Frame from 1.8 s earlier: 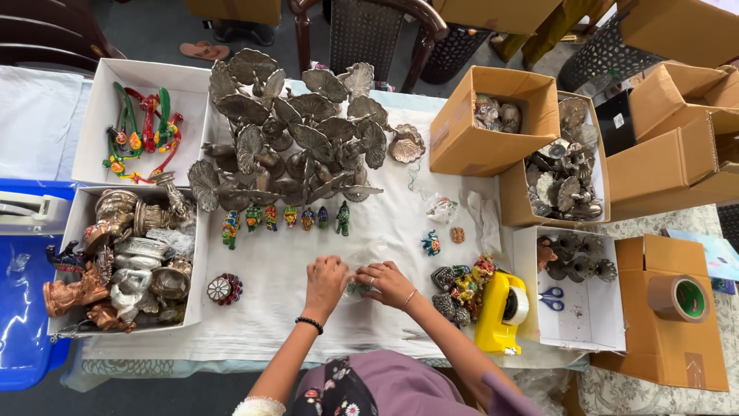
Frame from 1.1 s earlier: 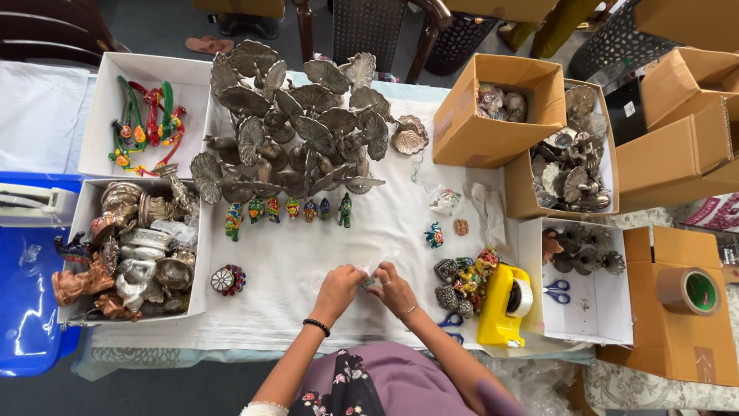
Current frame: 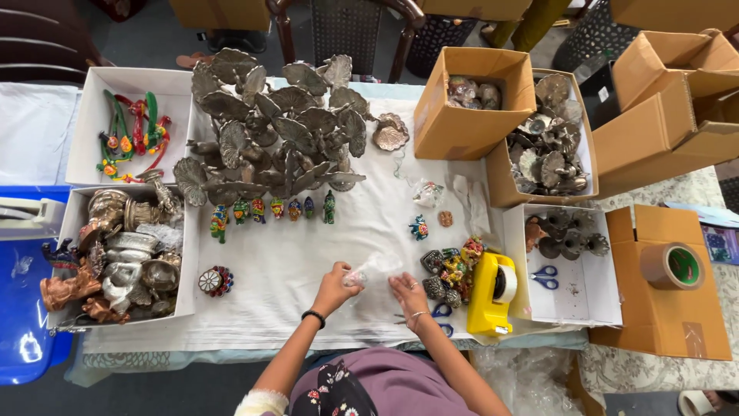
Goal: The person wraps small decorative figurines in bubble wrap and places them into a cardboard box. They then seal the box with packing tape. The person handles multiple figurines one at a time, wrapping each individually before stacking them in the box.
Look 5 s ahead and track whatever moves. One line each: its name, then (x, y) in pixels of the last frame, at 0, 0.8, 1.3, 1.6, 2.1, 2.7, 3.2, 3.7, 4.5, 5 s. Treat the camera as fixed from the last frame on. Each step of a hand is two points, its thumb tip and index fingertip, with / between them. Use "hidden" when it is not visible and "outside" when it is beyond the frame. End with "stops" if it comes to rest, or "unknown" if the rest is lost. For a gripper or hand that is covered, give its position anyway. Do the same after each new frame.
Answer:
small multicolored painted figurine: (352, 278) (354, 285) (359, 285) (362, 274) (371, 276) (362, 271) (365, 265) (370, 267) (387, 277) (417, 235)
clear bubble wrap piece: (368, 272) (361, 294) (363, 281) (365, 275) (371, 274) (363, 270) (365, 264) (370, 265) (387, 276) (417, 234)
left hand: (361, 288)/(348, 268) (348, 263)/(369, 272) (359, 268)/(367, 264) (366, 269)/(359, 249) (378, 285)/(367, 261) (361, 268)/(359, 253) (372, 274)/(362, 251) (376, 271)/(368, 252) (396, 291)/(366, 244) (385, 260)/(371, 219)
right hand: (392, 280)/(403, 273) (367, 310)/(362, 285) (376, 284)/(359, 264) (364, 290)/(362, 282) (370, 271)/(375, 263) (504, 308)/(514, 304) (503, 332)/(500, 332) (477, 359)/(485, 350) (385, 259)/(393, 244) (419, 237)/(421, 232)

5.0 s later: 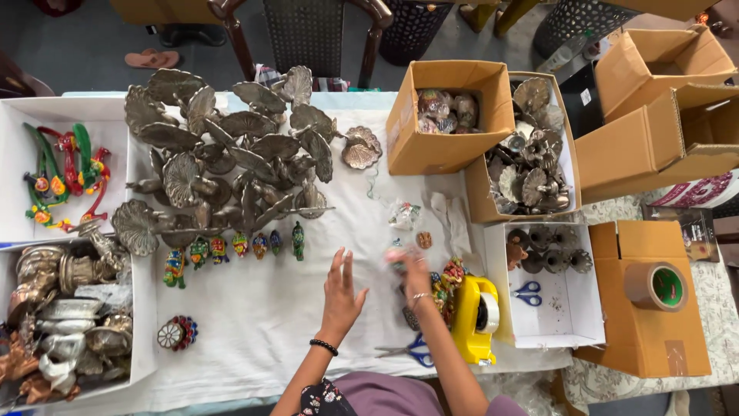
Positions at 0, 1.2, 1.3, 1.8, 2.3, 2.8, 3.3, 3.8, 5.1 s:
small multicolored painted figurine: (398, 258) (433, 221) stops
clear bubble wrap piece: (398, 257) (435, 219) stops
green elephant figurine: (298, 240) (336, 265) (351, 289) (326, 307) stops
clear bubble wrap piece: hidden hidden hidden (484, 367) (377, 330) (386, 325) (354, 341) (342, 338) (372, 338)
left hand: (365, 290)/(347, 252) (326, 277)/(325, 270) (337, 300)/(337, 295) (332, 308)/(319, 293) (382, 334)/(379, 326) (346, 324)/(350, 321) (342, 347)/(319, 337) (305, 327)/(320, 321) (373, 340)/(375, 338)
right hand: (401, 256)/(404, 249) (474, 383)/(504, 389) (459, 390)/(462, 398) (504, 380)/(505, 360) (372, 357)/(390, 325) (418, 311)/(412, 300) (379, 311)/(380, 306) (364, 312)/(367, 305) (388, 318)/(381, 293)

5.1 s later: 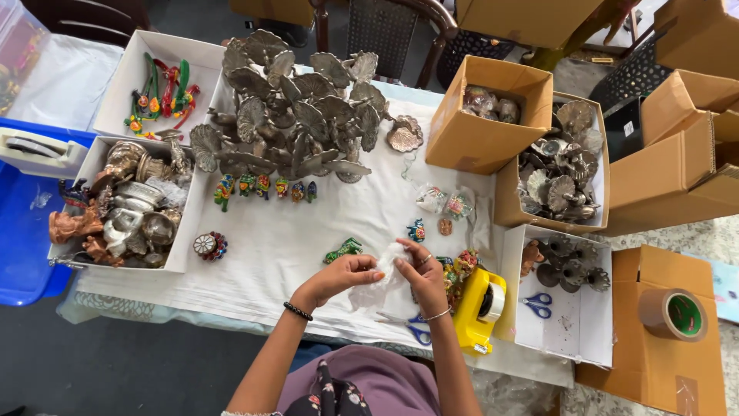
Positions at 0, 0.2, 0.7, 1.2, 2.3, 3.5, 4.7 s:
clear bubble wrap piece: (380, 277) (392, 284) (405, 291) (402, 263) (370, 254) (534, 346) hidden
left hand: (380, 275)/(382, 279) (390, 282)/(392, 285) (405, 278)/(417, 274) (393, 271)/(402, 267) (365, 257)/(372, 243) (309, 247)/(324, 239) (447, 344)/(448, 336)
right hand: (397, 264)/(396, 243) (417, 254)/(414, 250) (423, 246)/(422, 246) (402, 268)/(406, 260) (370, 240)/(378, 206) (544, 363)/(546, 349) (482, 373)/(488, 369)

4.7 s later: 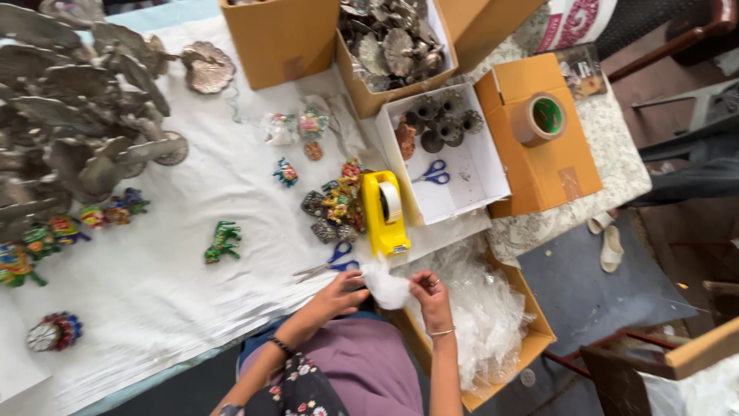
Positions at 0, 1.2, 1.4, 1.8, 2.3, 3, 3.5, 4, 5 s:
green elephant figurine: (223, 242) (223, 242) (223, 242) (223, 242) (223, 242) (223, 242) (273, 243) (235, 252) (216, 249)
clear bubble wrap sheet: (387, 284) (277, 259) (277, 246) (273, 240) (260, 236) (211, 255) (202, 244) (237, 246) (214, 240)
left hand: (361, 290)/(362, 278) (256, 264)/(265, 260) (232, 258)/(250, 257) (201, 265)/(211, 258) (210, 248)/(157, 217) (137, 270)/(147, 268) (212, 265)/(195, 246) (296, 289)/(283, 263) (174, 277)/(173, 272)
right hand: (411, 286)/(415, 279) (287, 289)/(283, 270) (298, 259)/(290, 246) (318, 218)/(316, 218) (262, 234)/(257, 224) (276, 252)/(263, 216) (284, 250)/(306, 224) (255, 247)/(257, 241) (237, 224)/(237, 220)

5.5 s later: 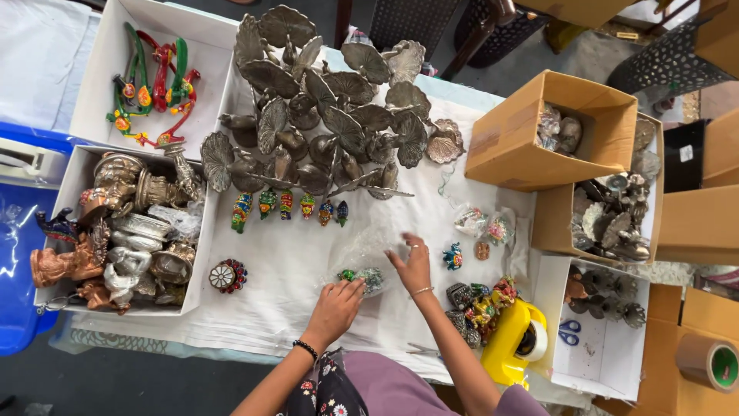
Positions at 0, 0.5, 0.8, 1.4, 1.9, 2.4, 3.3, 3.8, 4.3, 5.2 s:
green elephant figurine: (360, 280) (359, 283) (372, 285) (383, 291) (389, 291) (388, 299) (393, 300) (401, 314) (415, 327) (398, 351)
clear bubble wrap sheet: (367, 263) (366, 286) (374, 291) (384, 290) (393, 289) (390, 293) (395, 288) (403, 301) (419, 315) (400, 340)
left hand: (360, 302)/(363, 284) (352, 303)/(357, 294) (357, 310)/(367, 297) (380, 312)/(384, 274) (387, 298)/(387, 279) (401, 294)/(402, 286) (408, 299)/(404, 288) (416, 307)/(413, 295) (426, 328)/(422, 305) (409, 343)/(418, 334)
right hand: (388, 251)/(404, 235) (388, 309)/(370, 293) (394, 312)/(392, 312) (391, 319)/(389, 318) (406, 308)/(401, 306) (509, 354)/(521, 345) (518, 382)/(529, 380) (496, 412)/(503, 402) (436, 329)/(439, 300) (403, 324)/(399, 312)

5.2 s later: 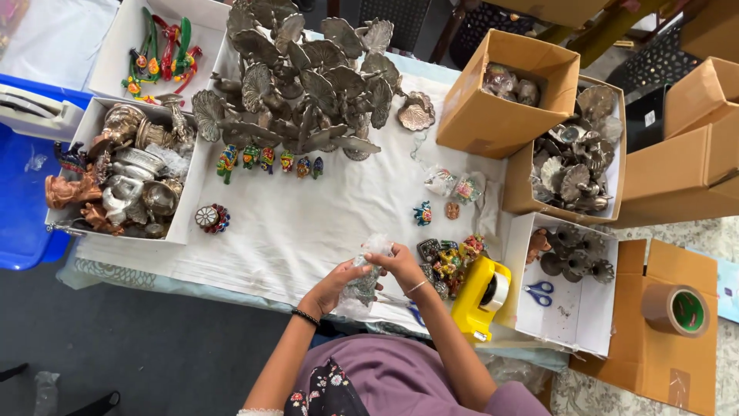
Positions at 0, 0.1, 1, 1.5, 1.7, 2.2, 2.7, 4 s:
green elephant figurine: (363, 284) (361, 284) (371, 274) (376, 270) (380, 272) (375, 261) (368, 251) (360, 236)
clear bubble wrap sheet: (365, 275) (362, 279) (371, 268) (377, 263) (382, 267) (374, 256) (368, 249) (360, 232)
left hand: (367, 267)/(379, 266) (366, 266)/(374, 266) (381, 260)/(383, 250) (383, 258)/(386, 245) (386, 266)/(392, 248) (385, 254)/(381, 240) (365, 230)/(375, 233) (357, 219)/(357, 217)
right hand: (368, 259)/(367, 253) (368, 261)/(367, 250) (486, 318)/(484, 321) (464, 352)/(486, 352) (432, 344)/(441, 337) (382, 269)/(392, 273) (386, 253)/(386, 243) (370, 224)/(371, 217)

